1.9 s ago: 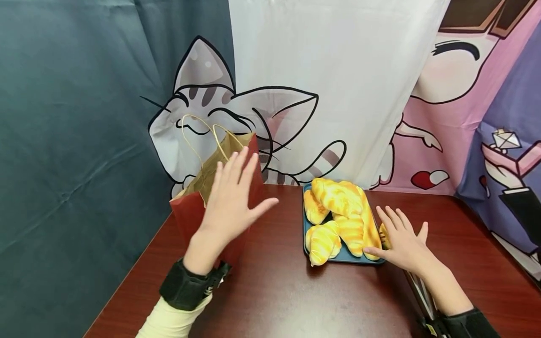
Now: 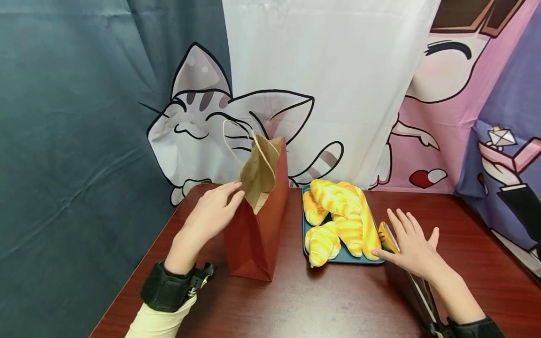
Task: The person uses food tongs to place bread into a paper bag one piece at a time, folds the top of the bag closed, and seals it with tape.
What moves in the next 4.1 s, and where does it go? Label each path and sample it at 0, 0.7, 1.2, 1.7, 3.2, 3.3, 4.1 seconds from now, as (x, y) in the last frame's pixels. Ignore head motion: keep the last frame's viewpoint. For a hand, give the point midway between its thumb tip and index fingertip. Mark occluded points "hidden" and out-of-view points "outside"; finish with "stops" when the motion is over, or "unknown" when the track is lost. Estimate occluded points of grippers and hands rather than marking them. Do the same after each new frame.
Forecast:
red paper bag: (259, 208) (278, 207) stops
metal food tongs: (414, 280) (414, 280) hidden hidden (356, 225) stops
left hand: (234, 188) (258, 187) (254, 184) (251, 183) stops
right hand: (373, 229) (394, 241) unknown

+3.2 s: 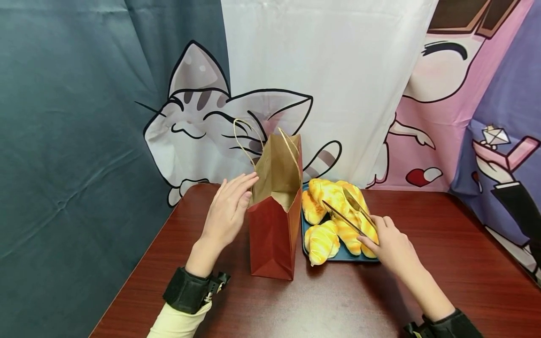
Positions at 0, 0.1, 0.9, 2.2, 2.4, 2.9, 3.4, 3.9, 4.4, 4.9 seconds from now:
metal food tongs: (358, 223) (358, 223) (358, 223) (369, 214) (369, 215) (371, 213) (380, 197) (365, 192) (318, 198) (337, 203)
large striped croissant: (332, 197) (332, 197) (333, 198) (339, 186) (341, 191) (342, 189) (347, 161) (317, 144) (272, 159) (289, 162)
right hand: (358, 227) (358, 227) (357, 228) (367, 222) (369, 223) (370, 222) (377, 210) (365, 211) (323, 211) (340, 216)

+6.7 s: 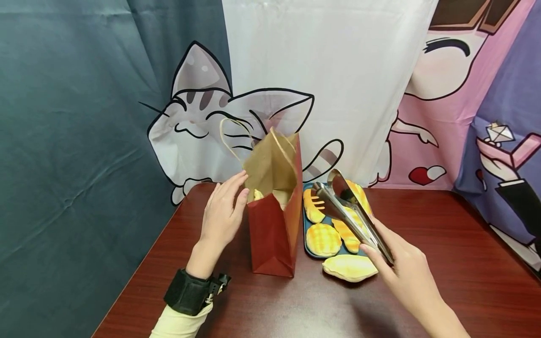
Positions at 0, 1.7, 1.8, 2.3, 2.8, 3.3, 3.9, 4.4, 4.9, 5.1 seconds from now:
metal food tongs: (355, 216) (394, 291) (394, 291) (392, 284) (393, 286) (393, 280) (389, 282) (393, 275) (392, 273) (394, 269)
small pale croissant: (350, 269) (350, 269) (350, 269) (348, 263) (348, 263) (353, 260) (351, 263) (354, 254) (353, 251) (353, 246)
right hand: (359, 232) (404, 305) (402, 304) (400, 298) (399, 297) (403, 294) (397, 295) (404, 289) (401, 285) (398, 280)

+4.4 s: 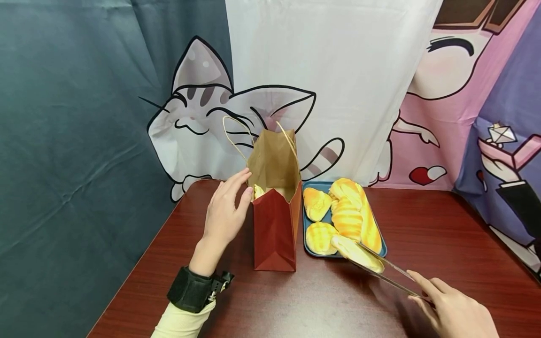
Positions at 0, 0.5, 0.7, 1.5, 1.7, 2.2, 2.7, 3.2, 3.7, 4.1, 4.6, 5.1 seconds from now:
metal food tongs: (392, 274) (392, 272) (394, 269) (389, 248) (387, 243) (381, 232) (373, 222) (358, 212) (341, 200) (325, 192) (310, 189) (309, 190)
small pale croissant: (358, 254) (356, 252) (357, 247) (352, 224) (350, 217) (342, 205) (333, 194) (318, 184) (301, 172) (286, 166) (272, 164) (270, 165)
right hand: (404, 288) (400, 285) (398, 279) (395, 260) (396, 256) (392, 245) (383, 235) (369, 224) (352, 213) (336, 205) (321, 202) (318, 202)

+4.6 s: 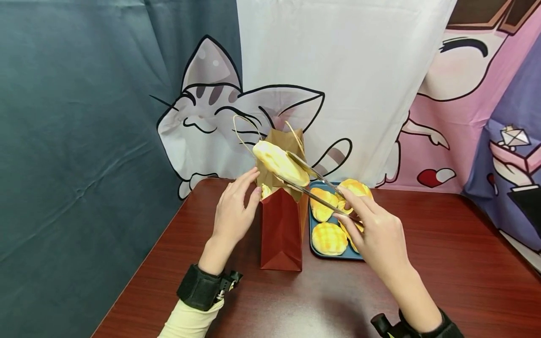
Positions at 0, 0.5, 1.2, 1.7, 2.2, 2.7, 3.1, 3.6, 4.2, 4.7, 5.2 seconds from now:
metal food tongs: (320, 190) (318, 191) (329, 191) (330, 191) (330, 190) (331, 191) (331, 191) (343, 190) (365, 195) (376, 205) (377, 213)
small pale croissant: (281, 164) (280, 165) (292, 164) (293, 164) (293, 163) hidden hidden hidden hidden hidden hidden
right hand: (331, 203) (327, 203) (336, 204) (339, 205) (337, 205) (339, 207) (340, 207) (351, 204) (373, 209) (384, 220) (384, 226)

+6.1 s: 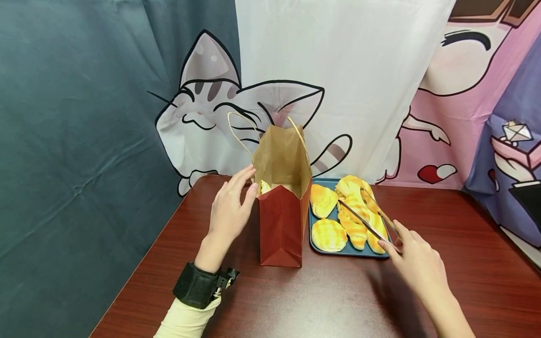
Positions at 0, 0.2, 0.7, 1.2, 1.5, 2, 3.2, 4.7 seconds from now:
metal food tongs: (373, 220) (372, 223) (373, 227) (372, 229) (369, 231) (367, 231) (372, 237) (374, 227)
orange striped croissant: (353, 222) (353, 222) (353, 222) (353, 222) (353, 222) (353, 222) (354, 220) (354, 210)
right hand: (380, 231) (380, 233) (379, 238) (377, 241) (373, 243) (372, 242) (378, 249) (379, 244)

